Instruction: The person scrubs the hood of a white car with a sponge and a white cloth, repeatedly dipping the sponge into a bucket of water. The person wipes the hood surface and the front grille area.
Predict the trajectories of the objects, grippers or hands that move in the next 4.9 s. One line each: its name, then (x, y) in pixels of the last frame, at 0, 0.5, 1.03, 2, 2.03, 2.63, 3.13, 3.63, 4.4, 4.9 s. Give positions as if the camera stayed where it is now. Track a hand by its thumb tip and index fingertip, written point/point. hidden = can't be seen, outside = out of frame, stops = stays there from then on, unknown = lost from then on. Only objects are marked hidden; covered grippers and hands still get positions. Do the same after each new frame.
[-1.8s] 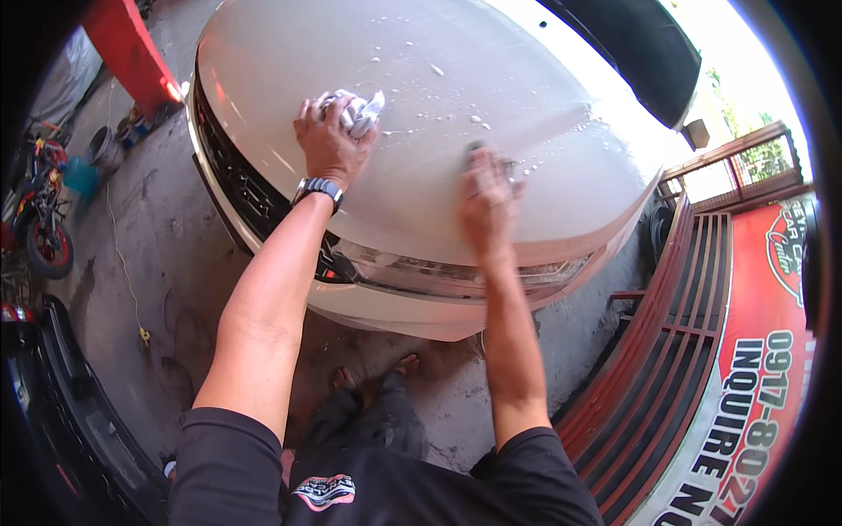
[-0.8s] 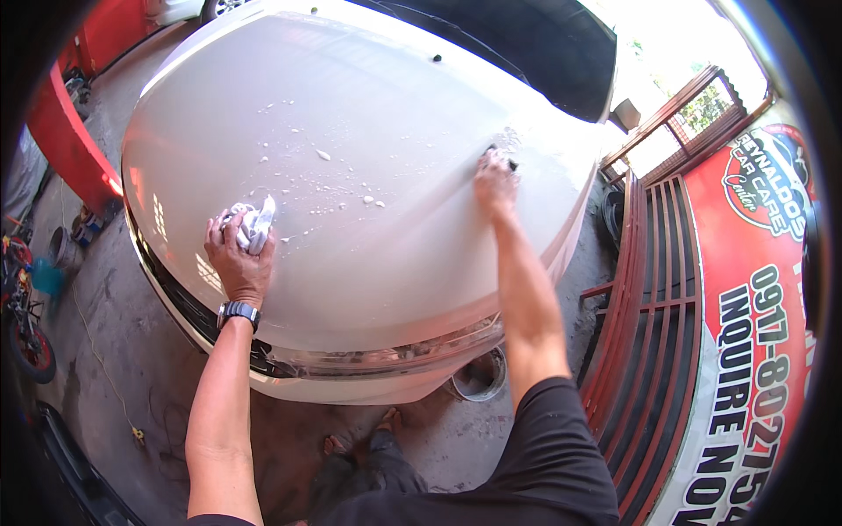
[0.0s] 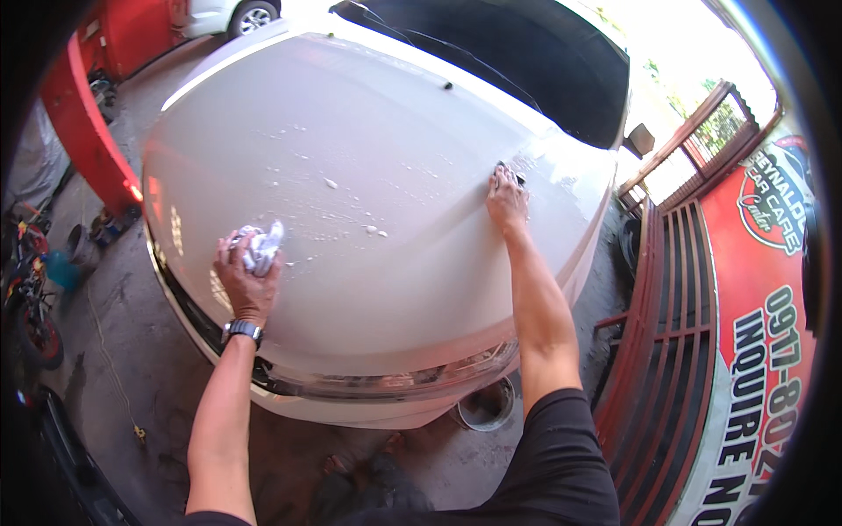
crumpled white cloth: (258, 249) (240, 252) stops
black and yellow sponge: (509, 176) (418, 241) (423, 232) (413, 241) (401, 240) (447, 202) (482, 185) (481, 199) (492, 175) (498, 177)
left hand: (275, 255)/(250, 235) (251, 393)/(254, 393) outside outside outside (208, 294)/(198, 283) (244, 254)/(211, 251) (242, 250)/(208, 246) unknown
right hand: (491, 181)/(498, 170) (409, 257)/(409, 231) (413, 243)/(413, 216) (409, 257)/(404, 233) (405, 257)/(402, 232) (424, 212)/(434, 192) (492, 195)/(493, 178) (483, 197)/(484, 179) (470, 195)/(475, 177) (485, 194)/(494, 171)

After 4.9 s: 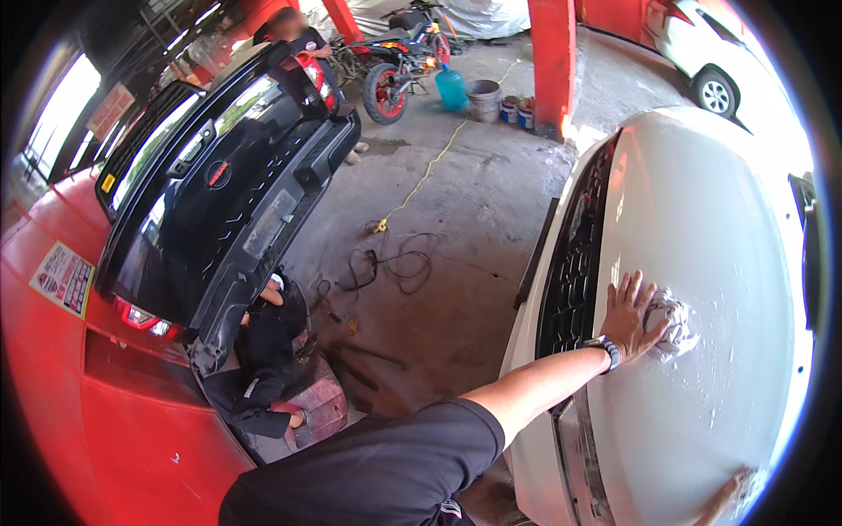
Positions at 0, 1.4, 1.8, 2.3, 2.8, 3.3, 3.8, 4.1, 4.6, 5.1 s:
black and yellow sponge: (745, 481) (684, 500) (687, 496) (630, 478) (612, 407) (624, 430) outside (649, 521) outside hidden
left hand: (663, 323)/(648, 285) (654, 314)/(643, 281) (652, 312)/(643, 278) (656, 307)/(644, 273) (655, 308)/(645, 273) (651, 303)/(642, 269) (654, 308)/(645, 277) (647, 290)/(639, 261) (647, 298)/(641, 273) unknown
right hand: (732, 481)/(749, 475) (677, 481)/(696, 482) (668, 472)/(686, 467) (608, 460)/(640, 459) (584, 397)/(615, 390) (601, 428)/(629, 415) (671, 523)/(688, 518) (637, 521)/(660, 512) outside unknown

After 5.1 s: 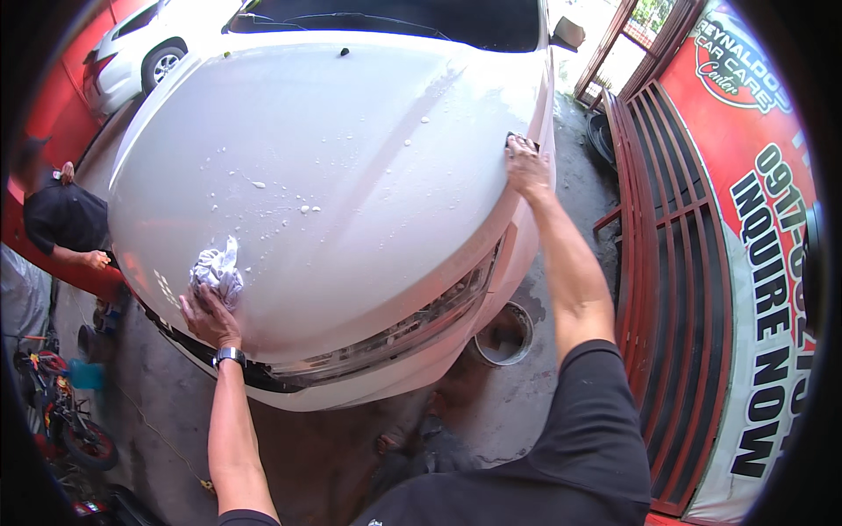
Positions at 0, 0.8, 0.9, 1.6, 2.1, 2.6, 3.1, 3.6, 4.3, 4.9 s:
black and yellow sponge: (522, 146) (470, 131) (476, 116) (409, 204) (373, 216) (370, 206) (433, 127) (447, 117) (400, 215) (420, 169)
right hand: (513, 150)/(512, 137) (445, 196)/(431, 169) (471, 178)/(455, 156) (409, 220)/(400, 183) (372, 240)/(366, 199) (362, 223)/(361, 188) (414, 138)/(428, 120) (430, 128)/(436, 114) (372, 246)/(377, 214) (401, 192)/(413, 161)

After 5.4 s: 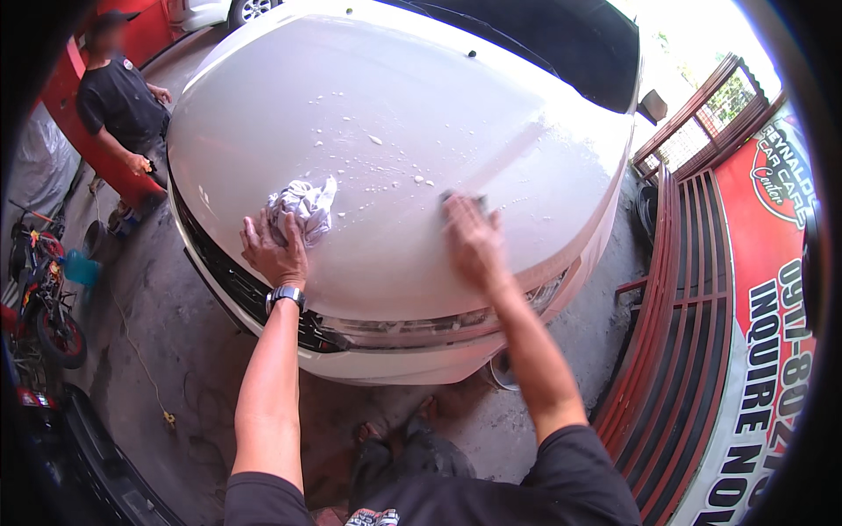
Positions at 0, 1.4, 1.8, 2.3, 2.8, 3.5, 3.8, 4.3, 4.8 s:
black and yellow sponge: (463, 209) (353, 279) (357, 271) (496, 263) (539, 266) (522, 265) (551, 254) (495, 246) (491, 217)
right hand: (452, 225)/(447, 199) (356, 302)/(356, 266) (354, 297)/(353, 261) (461, 287)/(469, 256) (494, 285)/(504, 260) (503, 279)/(508, 255) (544, 256)/(549, 240) (475, 258)/(491, 227) (473, 232)/(484, 201)

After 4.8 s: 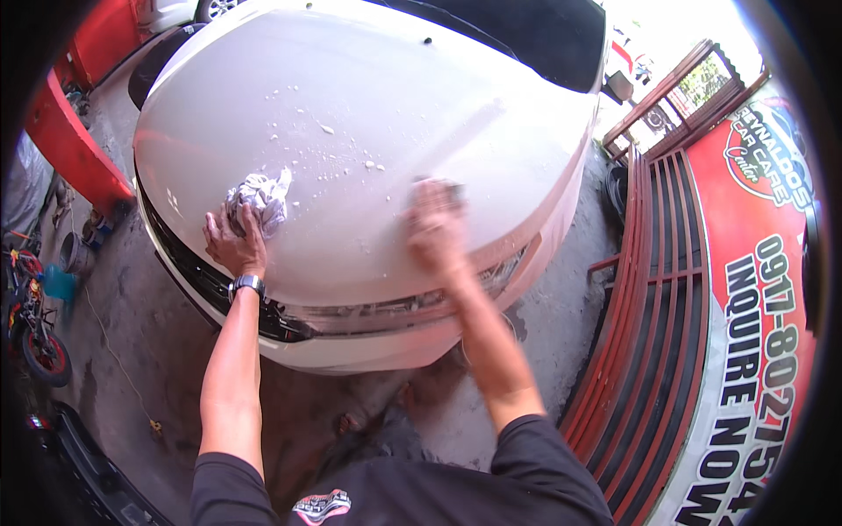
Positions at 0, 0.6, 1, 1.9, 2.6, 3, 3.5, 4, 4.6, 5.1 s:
crumpled white cloth: (259, 203) (259, 203) (259, 203) (296, 216) (365, 192) (367, 193) (371, 192) (375, 191) (370, 188) (365, 188)
black and yellow sponge: (439, 196) (408, 188) (496, 138) (361, 318) (405, 267) (451, 266) (410, 273) (408, 277) (368, 281) (427, 262)
left hand: (249, 207)/(222, 205) (236, 211)/(209, 205) (253, 214)/(204, 201) (320, 237)/(315, 210) (389, 202)/(380, 192) (392, 206)/(384, 192) (396, 207)/(391, 192) (398, 203)/(392, 188) (388, 201)/(382, 186) (385, 199)/(377, 185)
right hand: (422, 212)/(431, 180) (400, 192)/(412, 162) (476, 131)/(492, 122) (348, 327)/(368, 314) (378, 258)/(421, 266) (421, 257)/(458, 269) (374, 264)/(414, 279) (389, 270)/(421, 281) (353, 269)/(387, 279) (409, 254)/(442, 263)

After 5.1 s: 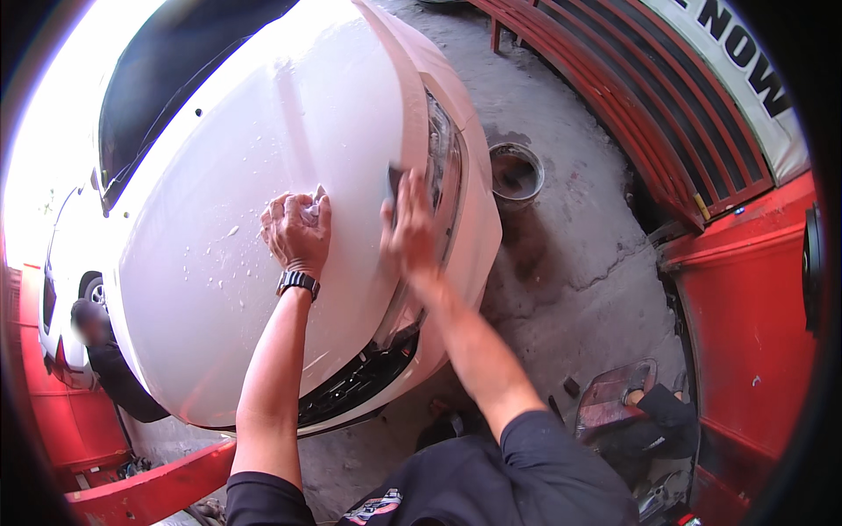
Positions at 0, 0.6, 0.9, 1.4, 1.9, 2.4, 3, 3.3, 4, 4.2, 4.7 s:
crumpled white cloth: (303, 213) (311, 208) (302, 215) (305, 214) (302, 216) (305, 215) (306, 203) (304, 198) (305, 196) (308, 197) (300, 208)
black and yellow sponge: (401, 187) (422, 84) (408, 138) (409, 100) (410, 118) (402, 131) (357, 304) (357, 298) (387, 263) (397, 241) (396, 206)
left hand: (324, 199)/(308, 201) (330, 197)/(315, 198) (322, 204)/(308, 205) (325, 204)/(310, 205) (322, 206)/(307, 209) (325, 203)/(310, 205) (329, 191)/(312, 191) (325, 188)/(308, 185) (330, 186)/(310, 182) (331, 184)/(311, 182) (322, 196)/(303, 197)
right hand: (386, 200)/(410, 173) (412, 98)/(427, 87) (402, 147)/(415, 125) (398, 113)/(415, 97) (393, 133)/(417, 115) (396, 150)/(410, 126) (333, 328)/(363, 292) (329, 336)/(360, 300) (364, 285)/(395, 254) (374, 264)/(405, 234) (379, 218)/(405, 189)

